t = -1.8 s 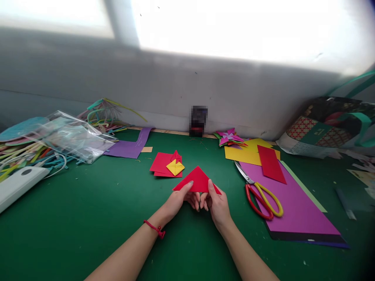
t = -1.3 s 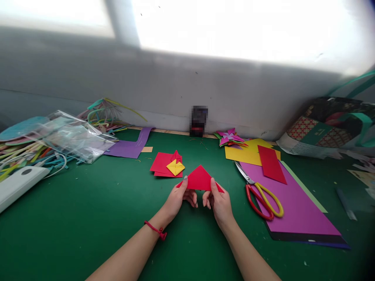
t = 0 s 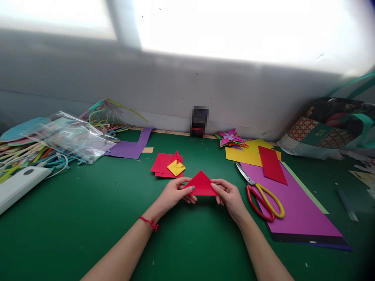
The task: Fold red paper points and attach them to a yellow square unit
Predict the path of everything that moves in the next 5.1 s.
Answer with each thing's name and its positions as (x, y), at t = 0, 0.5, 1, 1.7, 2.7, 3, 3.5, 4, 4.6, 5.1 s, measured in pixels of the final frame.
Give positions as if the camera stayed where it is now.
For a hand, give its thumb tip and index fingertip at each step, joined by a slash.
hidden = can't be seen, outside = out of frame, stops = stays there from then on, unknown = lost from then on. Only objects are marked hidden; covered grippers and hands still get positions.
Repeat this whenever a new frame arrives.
red folded paper triangle: (201, 185) (201, 186) (199, 183) (199, 183) (194, 190) (192, 180) (196, 182) stops
left hand: (195, 186)/(195, 181) (194, 186)/(198, 184) (192, 184)/(194, 184) (196, 190)/(198, 186) (193, 184)/(198, 182) (190, 179)/(192, 171) (193, 182)/(197, 177) (196, 183)/(202, 180) (200, 186)/(201, 179) (199, 184)/(202, 180)
right hand: (214, 184)/(210, 182) (213, 184)/(208, 182) (209, 192)/(209, 179) (209, 187)/(211, 171) (209, 186)/(206, 182) (216, 187)/(210, 177) (203, 194)/(196, 189) (204, 189)/(201, 191) (204, 188)/(203, 190) (204, 186)/(207, 188)

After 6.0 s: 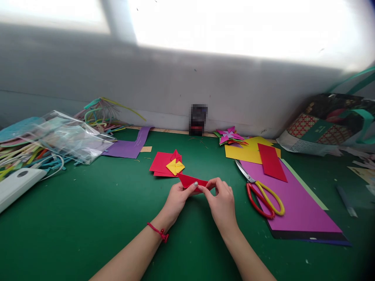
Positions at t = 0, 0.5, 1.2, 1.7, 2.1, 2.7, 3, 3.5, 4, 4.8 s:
left hand: (197, 184)/(202, 183) (192, 181)/(196, 182) (194, 181)/(197, 185) (195, 181)/(199, 185) (191, 177)/(201, 184) (196, 180)/(196, 188) (195, 182)/(197, 187) (194, 181)/(197, 193) (196, 183)/(192, 203) (198, 185)/(194, 203)
right hand: (203, 186)/(208, 188) (200, 185)/(204, 181) (200, 186)/(197, 188) (202, 186)/(198, 188) (202, 186)/(201, 191) (202, 186)/(199, 190) (200, 187)/(197, 190) (204, 185)/(202, 189) (202, 186)/(200, 193) (202, 187)/(200, 202)

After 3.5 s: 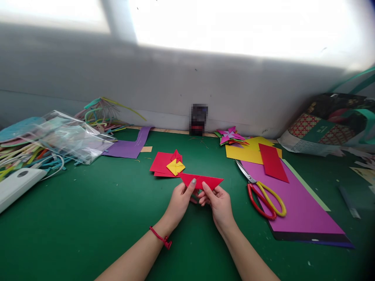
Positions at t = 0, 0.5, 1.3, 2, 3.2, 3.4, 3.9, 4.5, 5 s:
left hand: (195, 181)/(198, 193) (197, 183)/(193, 203) (199, 185)/(194, 204) (197, 184)/(194, 206) (200, 186)/(194, 207) (199, 185)/(194, 206) (198, 185)/(197, 206) (198, 185)/(199, 206) (200, 187)/(196, 208)
right hand: (205, 185)/(203, 189) (203, 187)/(201, 193) (203, 187)/(201, 203) (202, 188)/(205, 206) (207, 185)/(203, 201) (208, 185)/(202, 200) stops

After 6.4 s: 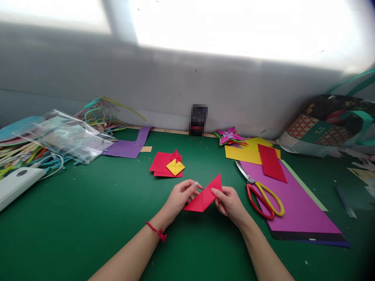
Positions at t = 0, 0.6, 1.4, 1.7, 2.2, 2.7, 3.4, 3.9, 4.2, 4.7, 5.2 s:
red folded paper triangle: (205, 197) (202, 188) (199, 193) (199, 193) (197, 193) (197, 192) (196, 183) (198, 191) (202, 190) (204, 192) (200, 185)
left hand: (196, 183)/(201, 187) (200, 187)/(199, 184) (195, 183)/(201, 197) (195, 183)/(198, 195) (193, 181)/(194, 193) (193, 181)/(193, 192) (191, 180)/(192, 173) (195, 182)/(196, 182) (198, 185)/(198, 186) (199, 188)/(198, 189) (189, 177)/(192, 178)
right hand: (212, 187)/(217, 203) (207, 188)/(206, 188) (208, 188)/(208, 193) (207, 188)/(206, 193) (206, 189)/(204, 193) (206, 189)/(205, 193) (210, 186)/(206, 179) (208, 187)/(206, 190) (211, 185)/(212, 192) (212, 184)/(214, 194) (212, 185)/(210, 186)

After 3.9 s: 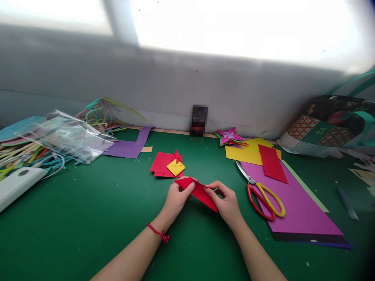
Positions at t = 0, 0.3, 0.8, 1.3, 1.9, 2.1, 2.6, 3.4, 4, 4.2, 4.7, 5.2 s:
red folded paper triangle: (199, 191) (202, 190) (205, 193) (200, 186) (200, 190) (202, 192) (207, 193) (205, 197) (205, 199) (200, 190) (207, 187) (200, 188)
left hand: (195, 183)/(197, 183) (198, 185)/(199, 186) (200, 188)/(199, 189) (190, 177)/(193, 179) (198, 186)/(197, 183) (199, 187)/(198, 188) (202, 191)/(204, 195) (204, 192)/(204, 195) (202, 191)/(200, 188) (198, 186)/(197, 175) (197, 188)/(203, 177) (193, 185)/(198, 172)
right hand: (208, 188)/(207, 191) (211, 185)/(213, 193) (212, 185)/(214, 194) (212, 186)/(211, 186) (209, 186)/(208, 189) (210, 185)/(208, 191) (212, 183)/(211, 194) (207, 185)/(206, 195) (207, 189)/(207, 195) (206, 187)/(205, 185) (206, 189)/(201, 186) (214, 182)/(211, 179)

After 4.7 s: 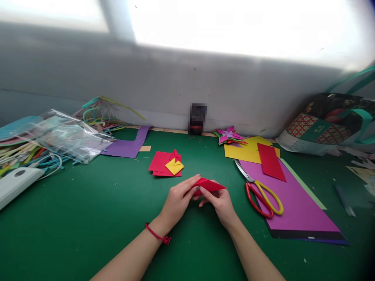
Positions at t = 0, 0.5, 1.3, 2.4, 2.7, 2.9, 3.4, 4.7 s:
red folded paper triangle: (206, 186) (199, 187) (204, 187) (195, 191) stops
left hand: (195, 187)/(202, 176) (192, 184)/(197, 170) (194, 196)/(202, 193) (185, 201)/(190, 203) (188, 195)/(190, 199) (187, 195)/(190, 199) (185, 197)/(187, 199) (186, 191)/(188, 192)
right hand: (204, 188)/(200, 185) (213, 181)/(210, 177) (212, 183)/(209, 185) (205, 200)/(203, 200) (205, 195)/(203, 198) (206, 196)/(204, 198) (208, 199)/(205, 200) (207, 193)/(208, 198)

